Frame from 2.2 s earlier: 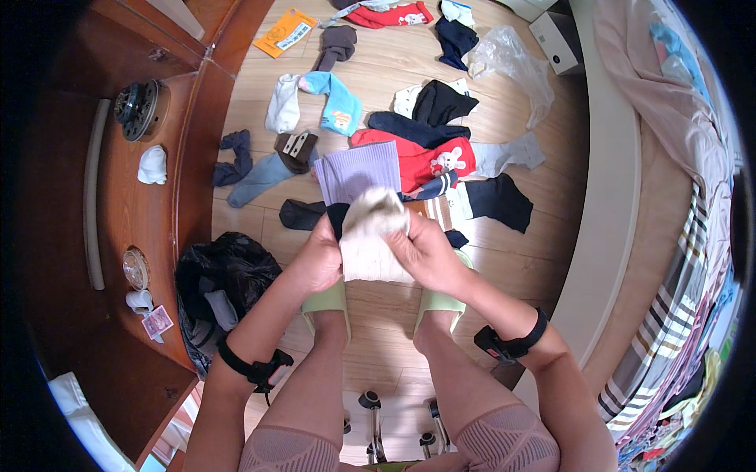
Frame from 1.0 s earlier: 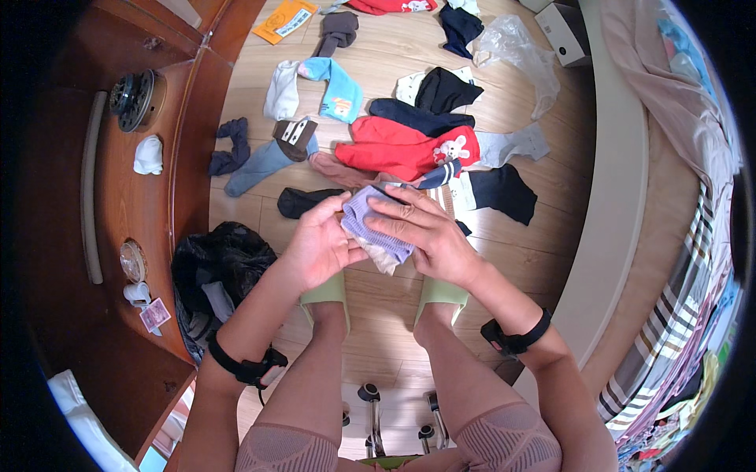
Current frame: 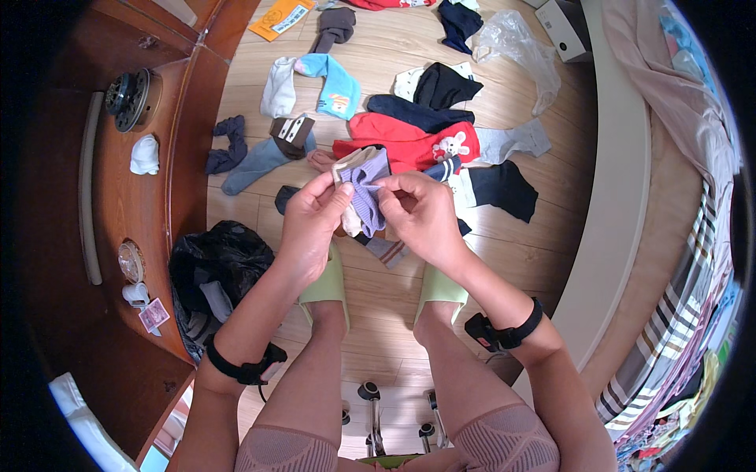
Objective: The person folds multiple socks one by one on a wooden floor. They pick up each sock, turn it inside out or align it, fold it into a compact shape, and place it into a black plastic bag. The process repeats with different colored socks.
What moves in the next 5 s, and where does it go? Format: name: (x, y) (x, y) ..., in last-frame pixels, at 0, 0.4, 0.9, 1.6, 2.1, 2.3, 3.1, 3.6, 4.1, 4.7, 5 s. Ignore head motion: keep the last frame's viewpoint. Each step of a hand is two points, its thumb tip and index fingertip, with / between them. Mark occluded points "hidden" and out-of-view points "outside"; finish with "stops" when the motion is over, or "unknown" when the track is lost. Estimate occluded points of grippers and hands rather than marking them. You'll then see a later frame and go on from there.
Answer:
lavender and cream sock bundle: (361, 189) (353, 182) (371, 195) (375, 206) (384, 206) (367, 248) (216, 280) (207, 281) stops
pink sock with navy striped cuff: (321, 160) (321, 160) (321, 160) (321, 160) (321, 160) (321, 160) (321, 160) (321, 160) (391, 172) (408, 190) (417, 236)
left hand: (353, 183)/(356, 167) (354, 180)/(355, 168) (340, 175)/(365, 167) (369, 190)/(375, 181) (349, 227)/(343, 176) (362, 252)/(349, 203) (200, 267)/(186, 255) (330, 207)/(328, 195) (334, 175)/(340, 165) (351, 182)/(347, 178) (396, 240)/(392, 231)
right hand: (381, 194)/(380, 186) (379, 177)/(377, 176) (402, 162)/(397, 164) (412, 171)/(377, 181) (392, 189)/(396, 187) (369, 245)/(371, 224) (382, 267)/(374, 251) (434, 211)/(429, 196) (450, 167)/(454, 158) (466, 181)/(468, 178) (479, 208)/(480, 209)

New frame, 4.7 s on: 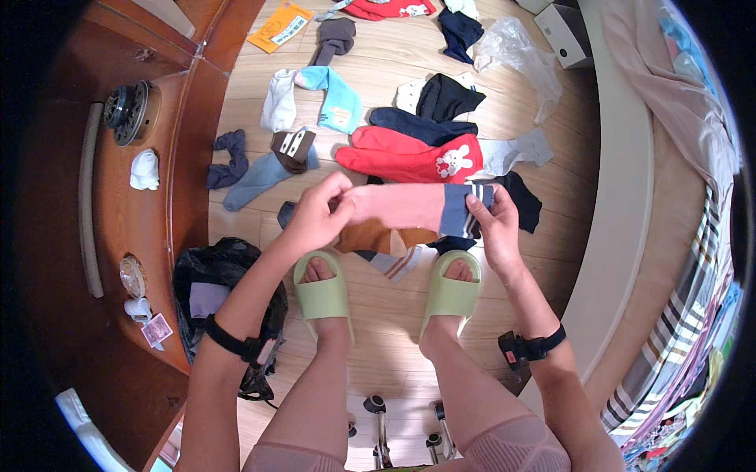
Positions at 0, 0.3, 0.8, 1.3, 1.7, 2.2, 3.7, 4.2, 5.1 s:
pink sock with navy striped cuff: (411, 206) (420, 252) (423, 259) (415, 268) (404, 273) (409, 294) (274, 183) stops
brown sock with letter P: (380, 237) (380, 237) (380, 237) (398, 224) (381, 225) (411, 264) (239, 187) stops
slate gray sock: hidden hidden hidden hidden (432, 206) (432, 206) (447, 203) (462, 208) (462, 208)
left hand: (352, 198)/(348, 194) (398, 255)/(394, 246) (393, 287)/(385, 280) (378, 250)/(375, 241) (394, 274)/(396, 229) (393, 314)/(401, 295) (354, 233)/(366, 213) (318, 174)/(315, 134) (333, 167)/(338, 114)
right hand: (469, 194)/(471, 191) (481, 220)/(482, 220) (466, 229)/(469, 229) (453, 237)/(457, 225) (424, 263)/(422, 253) (441, 279)/(435, 275) (468, 210)/(472, 202) (462, 183)/(471, 160) (427, 77)/(434, 57)

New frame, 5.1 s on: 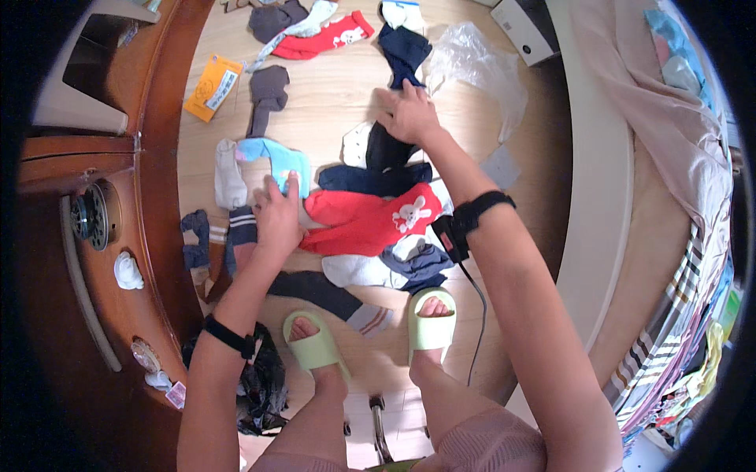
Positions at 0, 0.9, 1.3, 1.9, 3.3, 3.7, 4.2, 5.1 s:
long navy blue sock: (404, 59) (346, 203) (387, 291) (379, 294) (371, 269) stops
dark navy sock: hidden (423, 103) (423, 103) (423, 103) (432, 95) (401, 140) (368, 228) hidden
dark navy sock: (374, 181) (374, 181) (374, 181) (374, 181) (374, 181) (374, 181) (374, 181) (365, 244)
left hand: (300, 225)/(294, 171) (337, 243)/(345, 238) (371, 336)/(373, 328) (314, 307)/(321, 299) (309, 239)/(294, 199) (333, 225)/(301, 171) (335, 249)/(344, 236) (307, 249)/(335, 242)
right hand: (380, 112)/(386, 84) (361, 299)/(352, 293) (397, 247)/(385, 249) (448, 283)/(448, 274) (423, 109)/(427, 100) (415, 150)/(416, 125) (420, 192)/(410, 174) (379, 281)/(386, 276)

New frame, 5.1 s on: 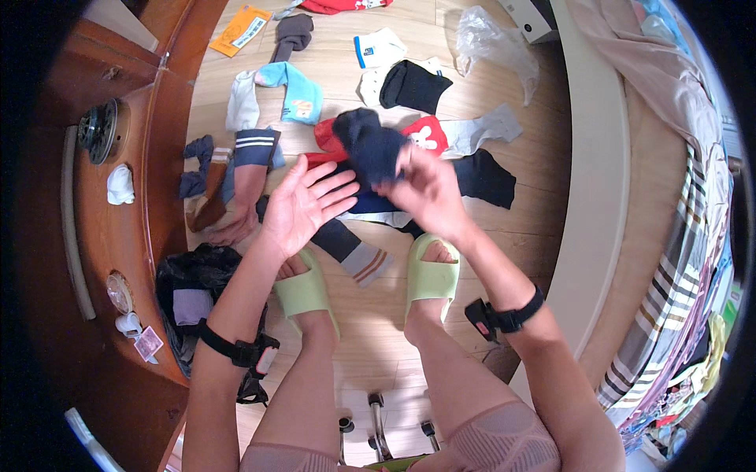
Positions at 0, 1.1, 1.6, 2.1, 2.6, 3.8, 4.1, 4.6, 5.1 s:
dark navy sock: hidden (373, 165) (358, 177) (353, 180) (358, 210) (360, 219) (348, 215) (338, 194) (338, 180)
dark navy sock: (372, 147) (374, 201) (358, 179) (353, 182) (358, 210) (360, 219) (348, 215) (338, 194) (338, 180)
left hand: (311, 156)/(339, 161) (334, 194)/(323, 195) (310, 194)/(303, 200) (312, 196)/(303, 195) (316, 182)/(350, 205) (356, 237)/(361, 217) (341, 204)/(347, 208) (337, 201)/(341, 188) (340, 193)/(343, 185)
right hand: (384, 182)/(392, 175) (424, 201)/(435, 214) (406, 165)/(416, 161) (397, 170)/(401, 154) (370, 242)/(347, 217) (366, 233)/(363, 182) (372, 221)/(359, 194) (370, 217)/(355, 191) (356, 205)/(354, 185)

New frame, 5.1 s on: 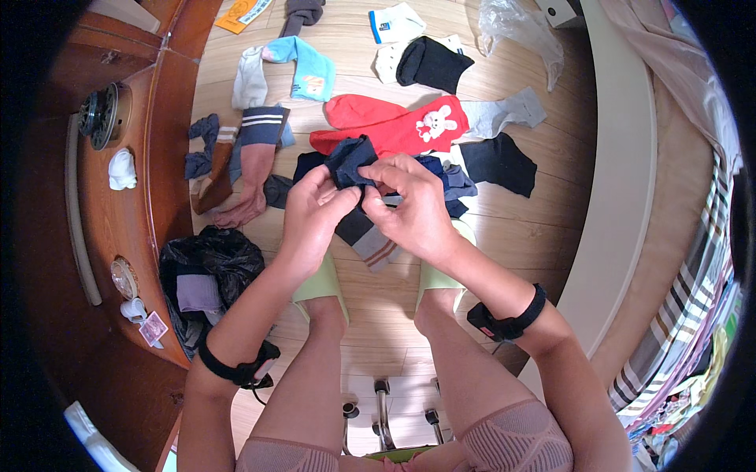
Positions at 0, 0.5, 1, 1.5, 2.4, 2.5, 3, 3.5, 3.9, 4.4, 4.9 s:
dark navy sock: (351, 163) (351, 182) (350, 167) (371, 191) (345, 192) (342, 199) (197, 290) (238, 278) hidden hidden hidden
dark navy sock: (351, 163) (352, 182) (350, 167) (371, 191) (342, 193) (338, 200) (196, 290) (237, 278) hidden hidden hidden
left hand: (353, 176)/(356, 168) (351, 188)/(346, 177) (338, 168)/(340, 156) (336, 177)/(367, 167) (340, 225)/(326, 191) (321, 228)/(303, 191) (201, 299)/(191, 279) (240, 291)/(226, 277) (222, 281)/(210, 263) (342, 149)/(343, 129) (341, 153)/(342, 131)
right hand: (370, 190)/(368, 168) (388, 155)/(381, 168) (385, 161)/(379, 156) (379, 144)/(370, 144) (348, 195)/(344, 184) (339, 198)/(336, 185) (261, 282)/(248, 262) (270, 279)/(259, 256) (296, 238)/(282, 206) (400, 138)/(394, 122) (431, 104)/(432, 93)

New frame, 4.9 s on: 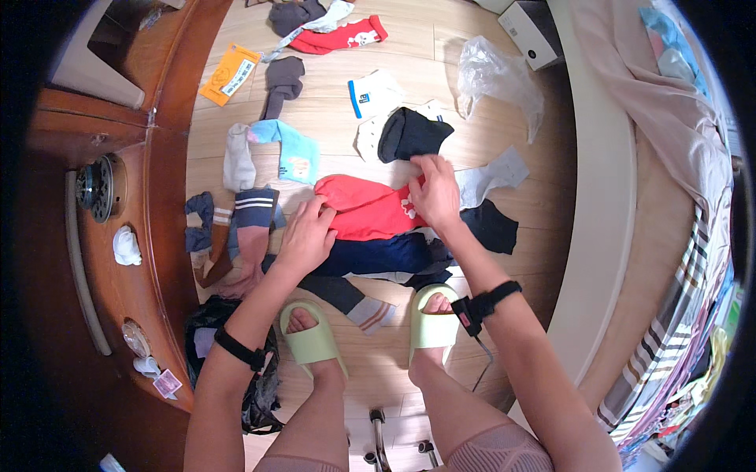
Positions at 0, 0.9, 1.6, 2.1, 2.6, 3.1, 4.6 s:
brown sock with letter P: (219, 248) (219, 248) (219, 248) (219, 248) (219, 248) (219, 248) (222, 226)
long navy blue sock: (372, 255) (372, 255) (372, 255) (372, 255) (372, 255) (364, 164) (376, 152)
black ankle sock: (412, 135) (369, 231) (392, 315) (384, 318) (384, 296) stops
slate gray sock: (444, 253) (444, 253) (444, 253) (444, 253) (424, 204) (400, 151) (402, 136)
left hand: (332, 230)/(332, 208) (359, 245)/(362, 236) (359, 333)/(357, 332) (351, 318)/(347, 311) (337, 307)/(339, 287) (335, 305)/(340, 285) (234, 239)/(203, 211)
right hand: (416, 176)/(416, 164) (414, 187)/(397, 171) (432, 310)/(429, 293) (426, 320)/(419, 305) (423, 272)/(428, 242) (420, 147)/(434, 123) (415, 259)/(419, 218)

